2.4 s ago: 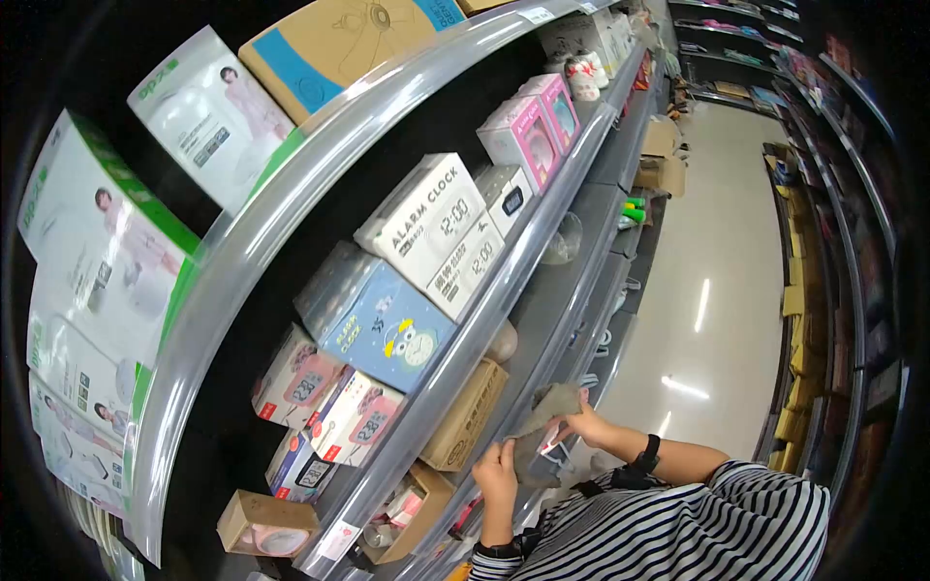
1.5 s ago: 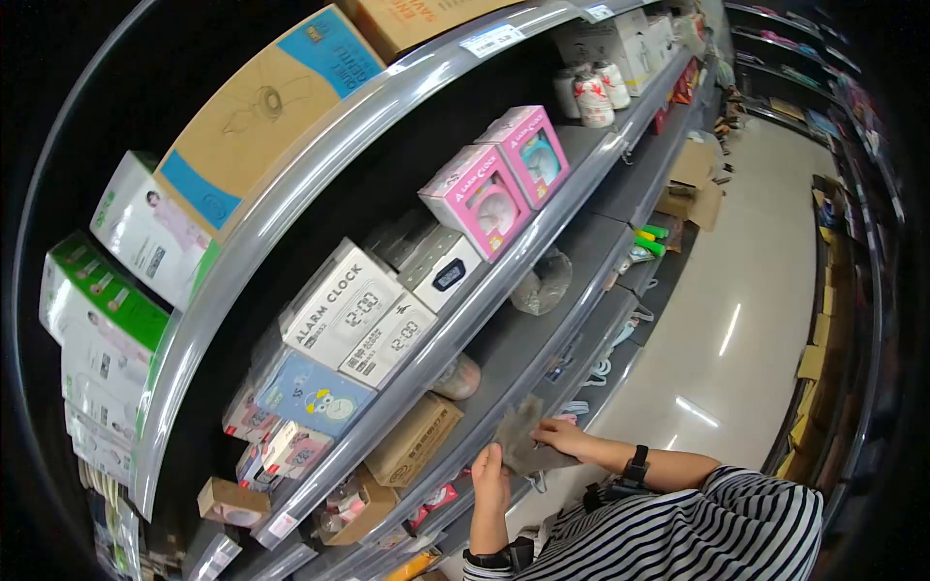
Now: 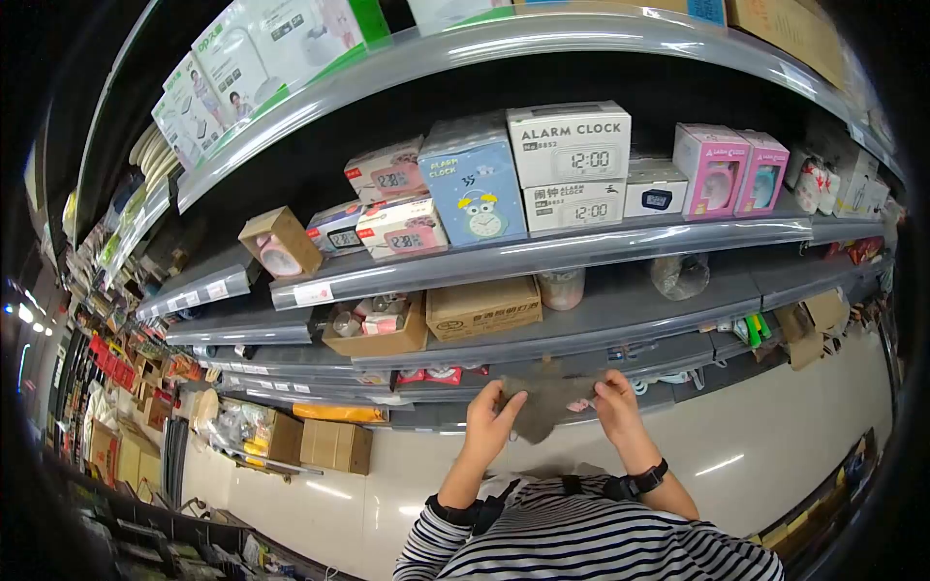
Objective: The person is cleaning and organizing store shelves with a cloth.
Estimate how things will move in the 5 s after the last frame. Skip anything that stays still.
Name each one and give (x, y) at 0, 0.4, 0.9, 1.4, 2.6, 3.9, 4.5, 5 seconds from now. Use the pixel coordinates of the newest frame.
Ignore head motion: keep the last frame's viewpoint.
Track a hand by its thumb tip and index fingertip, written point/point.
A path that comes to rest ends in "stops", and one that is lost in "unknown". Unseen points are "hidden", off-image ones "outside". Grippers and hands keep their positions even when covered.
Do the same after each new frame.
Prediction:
gray cleaning cloth: (545, 399) (540, 417) (500, 390) (409, 339) (367, 209) (324, 212) (328, 175) (305, 177)
left hand: (523, 394)/(518, 390) (497, 398)/(490, 400) (466, 394)/(453, 373) (367, 350)/(376, 339) (364, 245)/(342, 204) (324, 242)/(311, 220) (368, 188)/(351, 159) (255, 236)/(233, 213)
right hand: (598, 384)/(600, 377) (584, 388)/(584, 390) (532, 393)/(543, 359) (424, 351)/(437, 320) (380, 217)/(366, 208) (336, 206)/(323, 195) (338, 162)/(340, 156) (315, 175)/(304, 163)

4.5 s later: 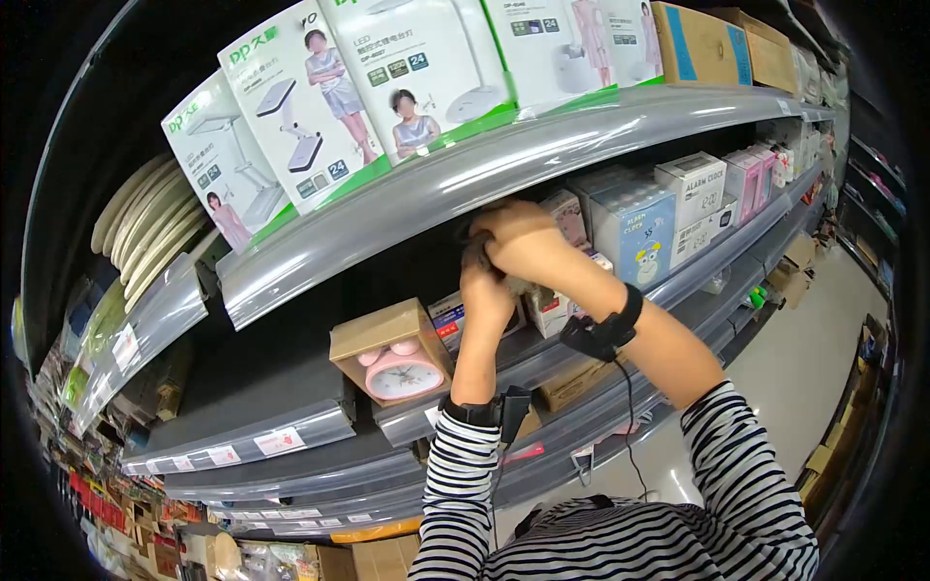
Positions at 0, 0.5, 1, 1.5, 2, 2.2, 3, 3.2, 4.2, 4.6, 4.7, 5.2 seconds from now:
gray cleaning cloth: (477, 247) (500, 244) (517, 279) (533, 311) (679, 165) (638, 183) (620, 186) (615, 215) (686, 175) (696, 159) (684, 173) (656, 174)
left hand: (522, 259)/(494, 225) (420, 345)/(376, 313) (363, 367)/(344, 341) (371, 364)/(325, 334) (609, 271)/(595, 242) (626, 255)/(609, 234) (618, 258)/(609, 250) (623, 256)/(614, 240) (680, 184)/(660, 142) (689, 192)/(658, 147) (681, 195)/(654, 152) (647, 203)/(618, 167)
right hand: (496, 227)/(488, 221) (525, 240)/(497, 224) (327, 358)/(326, 349) (556, 304)/(529, 294) (695, 182)/(687, 167) (643, 191)/(645, 188) (640, 208)/(639, 197) (629, 226)/(621, 215) (694, 173)/(690, 167) (706, 165)/(707, 162) (694, 172)/(695, 169) (671, 165)/(654, 147)

